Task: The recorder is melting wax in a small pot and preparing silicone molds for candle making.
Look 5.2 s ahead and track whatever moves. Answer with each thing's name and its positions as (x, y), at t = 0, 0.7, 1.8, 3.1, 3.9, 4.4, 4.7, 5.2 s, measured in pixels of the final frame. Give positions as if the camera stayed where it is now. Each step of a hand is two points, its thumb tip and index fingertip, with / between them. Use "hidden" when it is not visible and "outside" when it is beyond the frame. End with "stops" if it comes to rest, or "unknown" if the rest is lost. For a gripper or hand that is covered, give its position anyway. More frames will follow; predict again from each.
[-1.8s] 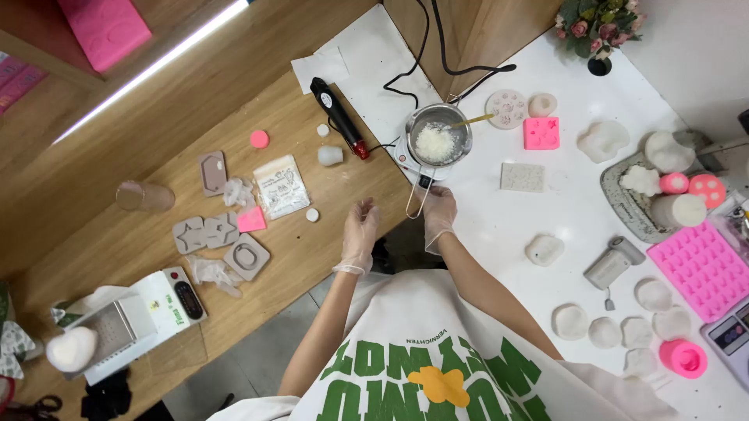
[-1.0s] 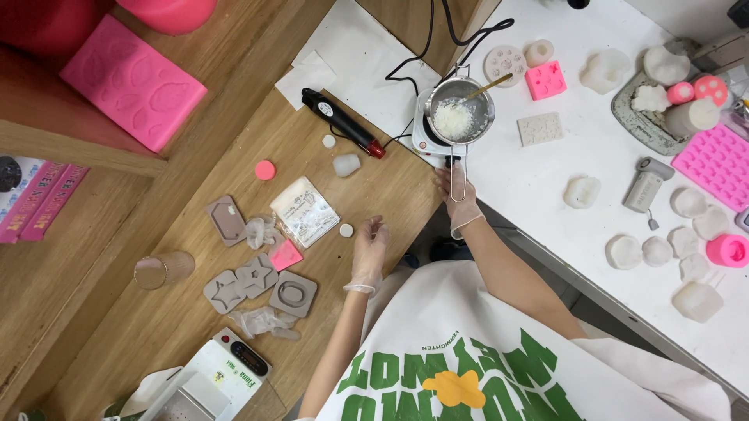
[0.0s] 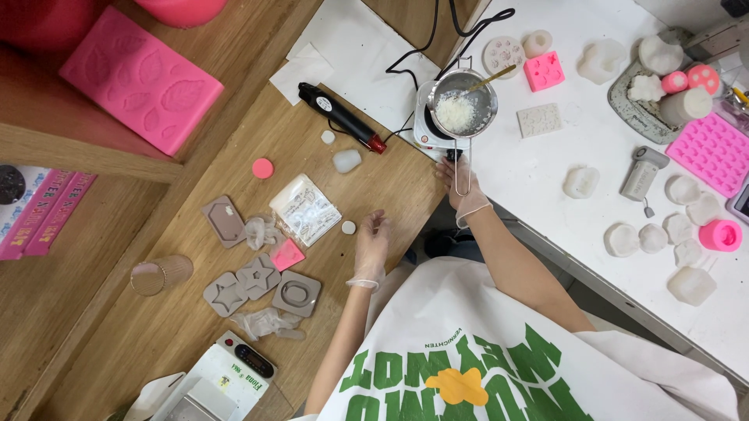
small steel melting pot: (462, 104) (462, 104) (486, 123) (503, 116) stops
gold stirring spoon: (491, 77) (491, 77) (534, 91) (526, 123) (531, 108) (528, 109) (528, 118) (530, 120)
left hand: (389, 222)/(384, 213) (435, 208)/(433, 205) (488, 178)/(472, 177) (495, 176)/(484, 145) stops
right hand: (461, 155)/(441, 155) (540, 131)/(540, 131) (552, 81)/(542, 86) (543, 117)/(539, 127) (550, 109)/(544, 117) (550, 110)/(543, 116) (549, 120)/(543, 128) (557, 114)/(546, 127)

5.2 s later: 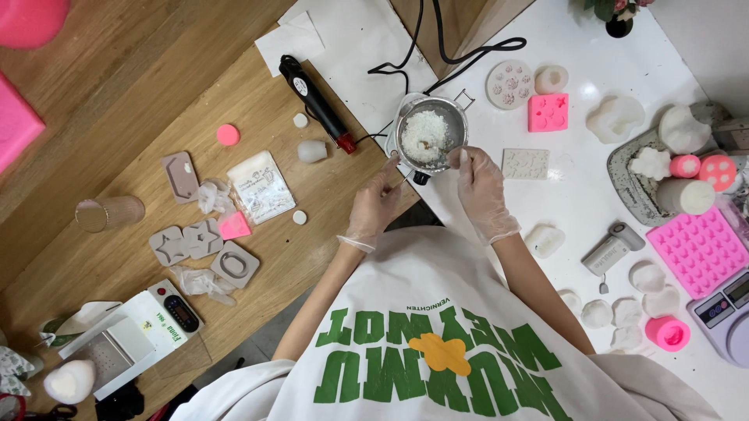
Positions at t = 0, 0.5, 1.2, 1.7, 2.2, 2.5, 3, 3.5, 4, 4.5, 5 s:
gold stirring spoon: (445, 150) (455, 143) (465, 137) (455, 131) (436, 133) (449, 133) (442, 136) (438, 133) (440, 131) (440, 125) (433, 132)
right hand: (463, 152)/(452, 161) (477, 138)/(464, 149) (470, 140)/(469, 148) (458, 134)/(456, 139) (450, 149)/(440, 141) (456, 139)/(453, 144) (451, 137)/(447, 146) (445, 132)/(441, 142) (442, 132)/(441, 137) (447, 128)/(442, 138) (434, 137)/(434, 139)

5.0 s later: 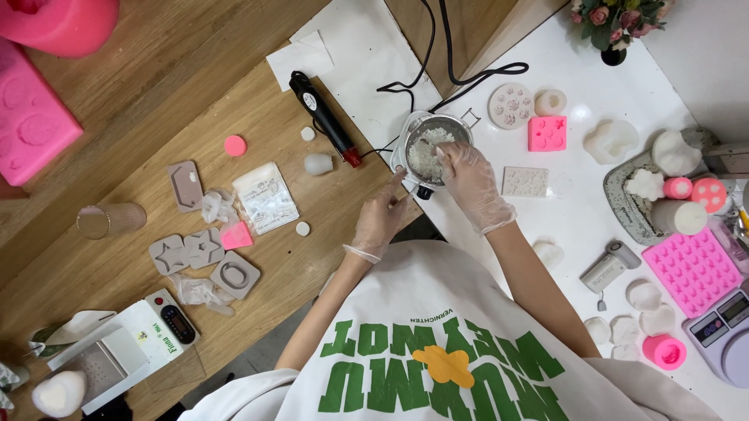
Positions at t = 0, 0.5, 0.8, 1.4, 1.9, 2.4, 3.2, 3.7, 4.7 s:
gold stirring spoon: (438, 147) (442, 151) (439, 152) (449, 144) (459, 165) (445, 176) (440, 192) (448, 189) (448, 181)
right hand: (439, 152)/(439, 154) (448, 153)/(438, 158) (443, 158)/(443, 159) (449, 150)/(443, 152) (470, 161)/(458, 171) (451, 195)/(444, 189) (447, 213)/(436, 203) (459, 204)/(448, 197) (457, 182)/(449, 197)

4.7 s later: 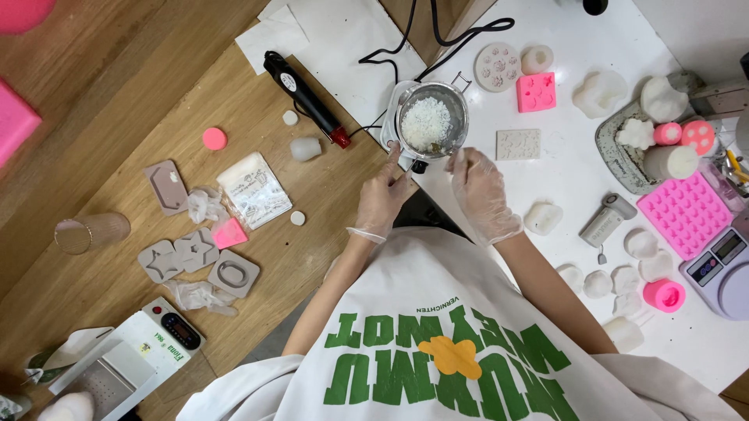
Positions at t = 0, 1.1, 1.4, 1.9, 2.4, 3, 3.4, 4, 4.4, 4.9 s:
small steel melting pot: (432, 119) (423, 116) (416, 111) (416, 112) (416, 112) (420, 114) (429, 116) (431, 115) (416, 119) (422, 129)
gold stirring spoon: (449, 152) (445, 140) (439, 135) (425, 150) (450, 124) (430, 139) (451, 139) (417, 148) (438, 127) (434, 115)
left hand: (410, 178)/(399, 147) (403, 174)/(398, 165) (401, 171)/(394, 181) (401, 171)/(395, 186) (402, 168)/(397, 184) (405, 170)/(398, 184) (411, 170)/(399, 185) (415, 172)/(405, 186) (390, 175)/(379, 179) (396, 178)/(385, 165)
right hand: (459, 151)/(451, 168) (456, 160)/(463, 161) (453, 142)/(458, 163) (437, 161)/(443, 173) (472, 144)/(470, 147) (445, 151)/(444, 158) (464, 155)/(466, 160) (424, 170)/(431, 167) (450, 143)/(458, 139) (438, 97)/(448, 106)

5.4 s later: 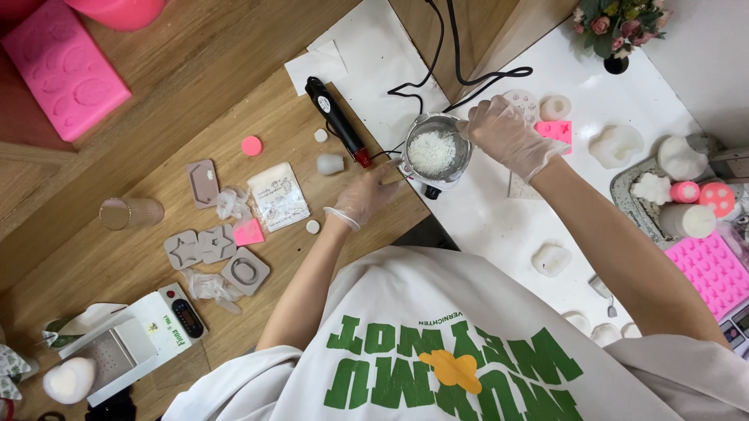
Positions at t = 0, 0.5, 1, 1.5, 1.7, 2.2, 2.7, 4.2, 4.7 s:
small steel melting pot: (437, 149) (437, 147) (437, 149) (437, 147) (435, 147) (435, 146) (434, 145) (448, 137) (448, 137)
gold stirring spoon: (461, 125) (449, 116) (449, 127) (444, 120) hidden hidden hidden (453, 165) (447, 160)
left hand: (402, 186)/(400, 164) (403, 189)/(395, 175) (401, 189)/(399, 170) (401, 186)/(397, 166) (403, 187)/(397, 169) (401, 185)/(395, 169) (403, 184)/(398, 167) (423, 178)/(415, 161) (421, 174)/(414, 160)
right hand: (460, 117)/(477, 124) (441, 119)/(457, 121) (440, 128)/(464, 116) (455, 105)/(461, 120) (438, 126)/(444, 134) (441, 118)/(443, 129) (440, 119)/(439, 128) (456, 189)/(451, 188) (450, 189)/(448, 192)

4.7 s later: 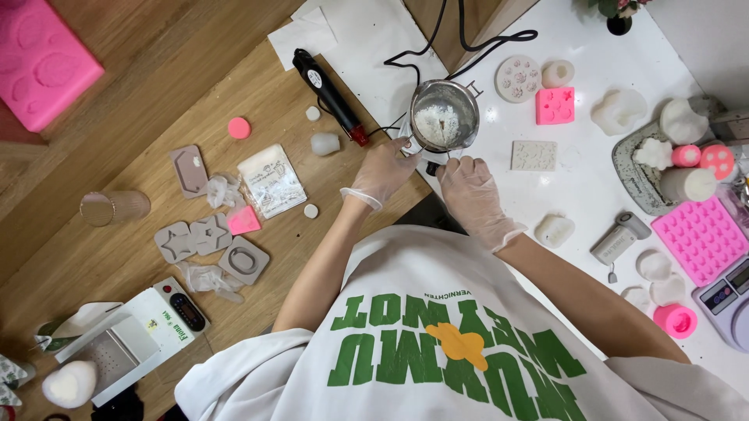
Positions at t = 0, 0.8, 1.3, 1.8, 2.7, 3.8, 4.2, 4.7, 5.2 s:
gold stirring spoon: (446, 140) (426, 135) (430, 141) (443, 139) (469, 152) (490, 134) (460, 134) (481, 133) (494, 140)
left hand: (418, 156)/(409, 141) (410, 169)/(417, 152) (407, 181)/(412, 156) (407, 179)/(407, 155) (424, 181)/(418, 168) (432, 180)/(423, 182) (429, 181)/(421, 189) stops
right hand: (450, 170)/(448, 173) (420, 166)/(419, 164) (423, 170)/(425, 178) (447, 166)/(448, 173) (483, 161)/(490, 168) (499, 150)/(502, 147) (469, 162)/(475, 162) (487, 153)/(485, 155) (503, 160)/(502, 163)

